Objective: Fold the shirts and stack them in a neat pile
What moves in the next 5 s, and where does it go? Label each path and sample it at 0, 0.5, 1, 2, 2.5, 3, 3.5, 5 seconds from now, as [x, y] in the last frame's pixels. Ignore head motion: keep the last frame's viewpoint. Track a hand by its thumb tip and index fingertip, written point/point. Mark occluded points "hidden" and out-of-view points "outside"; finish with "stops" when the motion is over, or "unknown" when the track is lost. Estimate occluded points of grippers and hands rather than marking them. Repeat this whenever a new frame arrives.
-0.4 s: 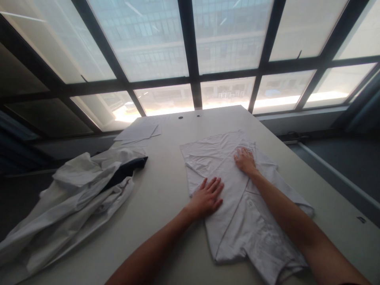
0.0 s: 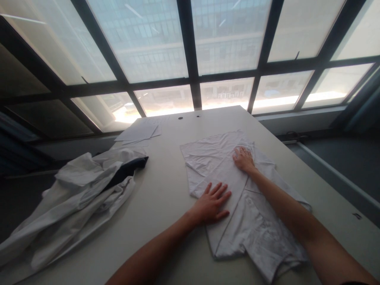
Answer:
left hand: [230, 214]/[232, 194] [238, 245]/[246, 219] [260, 267]/[269, 254] [243, 221]/[240, 228] [236, 219]/[230, 228] [268, 242]/[271, 218] [259, 255]/[262, 221] unknown
right hand: [234, 155]/[236, 149] [249, 181]/[243, 170] [299, 217]/[280, 209] [290, 223]/[284, 221] [277, 206]/[281, 210] [260, 202]/[247, 190] [257, 198]/[253, 183] [257, 198]/[250, 185]

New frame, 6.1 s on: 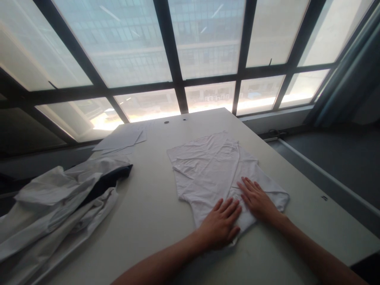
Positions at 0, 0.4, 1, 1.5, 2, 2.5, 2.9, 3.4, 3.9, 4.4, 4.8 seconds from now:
white long-sleeved T-shirt: [220, 178] [220, 178] [220, 178] [223, 184] [221, 186] [218, 189] [214, 190] [213, 193] [212, 190] [208, 183] [208, 181]
right hand: [243, 194]/[237, 183] [252, 187]/[247, 177] [246, 193]/[241, 181] [255, 196]/[246, 184] [260, 191]/[250, 180] [258, 211]/[268, 197] [261, 196]/[264, 181] [262, 188]/[262, 173] [254, 189]/[256, 176] [248, 165]/[246, 156] [249, 161]/[248, 154]

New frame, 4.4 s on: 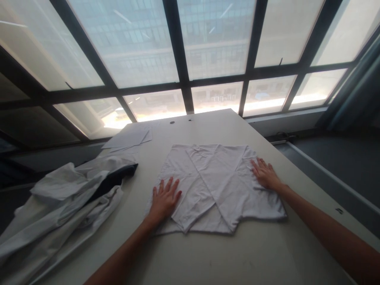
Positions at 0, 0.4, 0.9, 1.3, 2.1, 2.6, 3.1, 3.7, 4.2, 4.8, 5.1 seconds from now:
white long-sleeved T-shirt: [212, 186] [211, 184] [210, 185] [209, 185] [207, 183] [206, 183] [206, 182] [205, 191] stops
left hand: [179, 192]/[178, 181] [180, 193]/[176, 183] [181, 183]/[182, 173] [170, 184]/[169, 174] [163, 187]/[161, 177] [169, 189]/[171, 181] [170, 192]/[172, 183] [166, 208]/[169, 195] stops
right hand: [254, 170]/[252, 160] [255, 165]/[255, 158] [242, 167]/[243, 159] [243, 167]/[246, 159] [240, 164]/[243, 156] [240, 171]/[241, 164] [243, 172]/[244, 163] [244, 179]/[245, 169] stops

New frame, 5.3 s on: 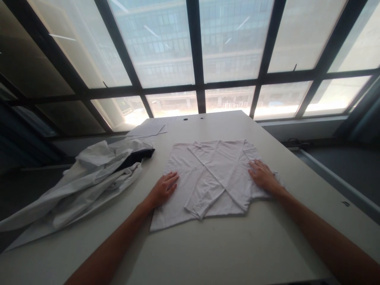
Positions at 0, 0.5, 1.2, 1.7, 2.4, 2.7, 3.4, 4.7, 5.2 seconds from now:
white long-sleeved T-shirt: [211, 176] [212, 179] [211, 179] [213, 177] [213, 177] [213, 177] [211, 167] stops
left hand: [176, 185]/[180, 177] [173, 188]/[177, 181] [173, 191]/[178, 184] [176, 198]/[183, 190] [161, 235]/[172, 210] [150, 223]/[168, 210] [162, 181]/[163, 185] [167, 178]/[170, 176] [164, 177]/[167, 172]
right hand: [250, 170]/[250, 162] [252, 172]/[251, 164] [253, 173]/[251, 166] [257, 178]/[252, 170] [280, 200]/[271, 186] [288, 193]/[275, 185] [273, 167]/[269, 168] [265, 165]/[270, 170] [265, 164]/[269, 169]

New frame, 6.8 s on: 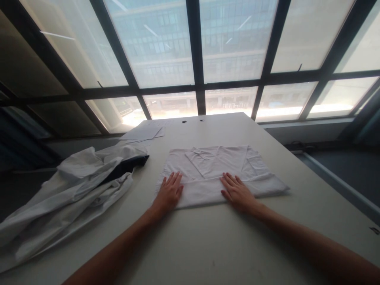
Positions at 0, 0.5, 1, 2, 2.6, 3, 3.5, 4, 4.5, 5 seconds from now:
left hand: [184, 187]/[185, 175] [196, 200]/[200, 186] [196, 200]/[200, 186] [186, 195]/[189, 182] [183, 188]/[184, 176] [195, 201]/[200, 186] [195, 200]/[199, 186] unknown
right hand: [222, 191]/[220, 179] [246, 182]/[242, 170] [266, 167]/[266, 157] unknown

